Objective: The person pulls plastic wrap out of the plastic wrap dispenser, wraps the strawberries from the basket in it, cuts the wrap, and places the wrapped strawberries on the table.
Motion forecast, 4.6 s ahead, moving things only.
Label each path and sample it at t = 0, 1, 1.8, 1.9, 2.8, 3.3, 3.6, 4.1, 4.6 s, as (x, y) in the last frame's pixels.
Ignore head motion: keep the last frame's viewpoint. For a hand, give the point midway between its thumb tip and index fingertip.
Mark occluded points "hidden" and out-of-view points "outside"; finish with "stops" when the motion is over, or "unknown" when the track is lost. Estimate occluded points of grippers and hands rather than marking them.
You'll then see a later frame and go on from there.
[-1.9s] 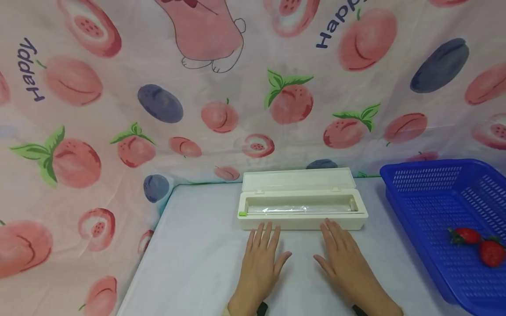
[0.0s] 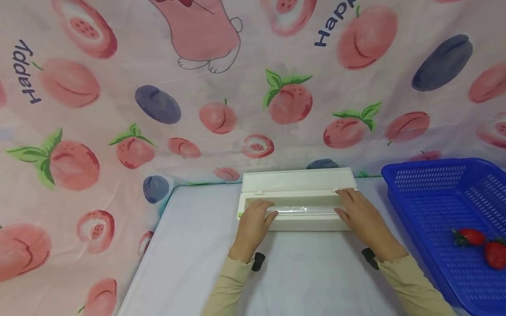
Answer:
clear plastic wrap: (300, 210) (302, 209) (303, 207) (303, 206) (305, 203) (302, 202) (302, 200) (302, 197) (303, 195)
left hand: (277, 208) (281, 209) (283, 208) (283, 208) (281, 206) (268, 202) (267, 198) (265, 191) (265, 188)
right hand: (337, 200) (334, 202) (335, 196) (336, 196) (338, 190) (338, 190) (340, 189) (342, 186) (346, 184)

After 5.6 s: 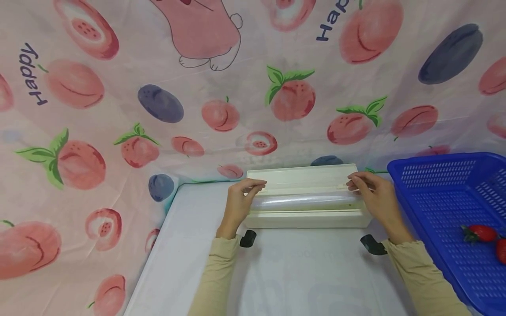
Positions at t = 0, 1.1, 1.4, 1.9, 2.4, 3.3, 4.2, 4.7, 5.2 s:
clear plastic wrap: (306, 190) (304, 190) (305, 189) (305, 188) (305, 188) (305, 187) (306, 184) stops
left hand: (266, 184) (262, 186) (262, 184) (261, 182) (261, 180) (260, 179) (259, 175) (259, 173) (258, 172)
right hand: (352, 177) (353, 176) (352, 176) (353, 175) (355, 174) (355, 172) (356, 166) (358, 163) (359, 158)

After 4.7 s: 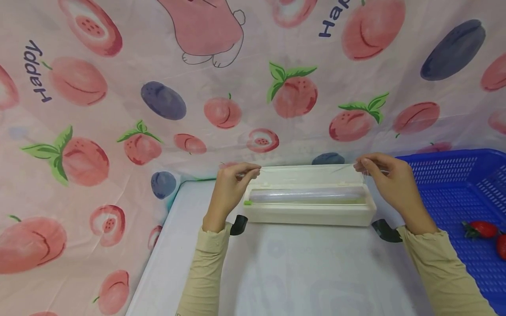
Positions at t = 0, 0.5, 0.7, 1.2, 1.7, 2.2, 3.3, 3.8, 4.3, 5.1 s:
clear plastic wrap: (308, 178) (308, 177) (308, 176) (308, 177) (308, 178) (309, 179) (309, 178) (309, 178) (310, 178) (311, 190)
left hand: (261, 170) (260, 168) (261, 168) (260, 169) (260, 171) (259, 170) (256, 170) (255, 169) (254, 168) (251, 186)
right hand: (360, 160) (361, 155) (362, 153) (362, 154) (365, 157) (367, 157) (373, 157) (374, 157) (376, 156) (383, 177)

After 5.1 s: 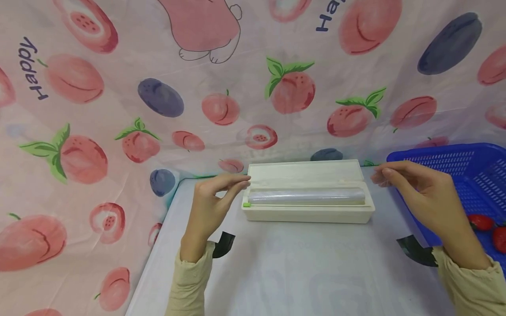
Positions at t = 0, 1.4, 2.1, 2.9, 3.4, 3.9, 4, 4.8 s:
clear plastic wrap: (309, 185) (312, 227) (311, 244) (310, 247) stops
left hand: (249, 182) (257, 249) (264, 273) (267, 281) (267, 279) (267, 273) (267, 271) (270, 273)
right hand: (380, 171) (377, 244) (364, 266) (356, 274) (360, 255) (361, 240) (363, 238) (359, 227)

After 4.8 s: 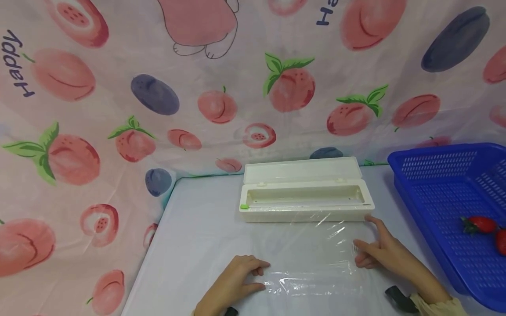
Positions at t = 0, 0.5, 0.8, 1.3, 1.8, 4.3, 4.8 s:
right hand: (360, 229) (366, 231) (372, 232) (375, 227) (397, 209) unknown

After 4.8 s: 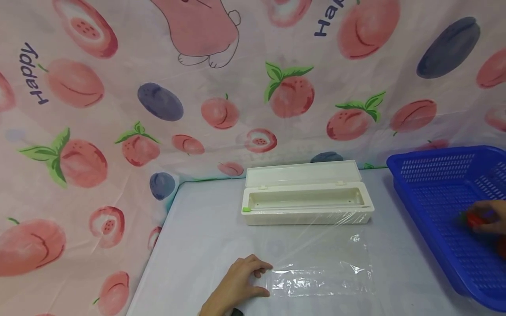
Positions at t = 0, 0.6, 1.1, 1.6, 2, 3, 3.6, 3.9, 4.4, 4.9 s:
red strawberry: hidden (464, 207) (437, 203) (401, 209) (371, 223) (322, 253) (314, 265) stops

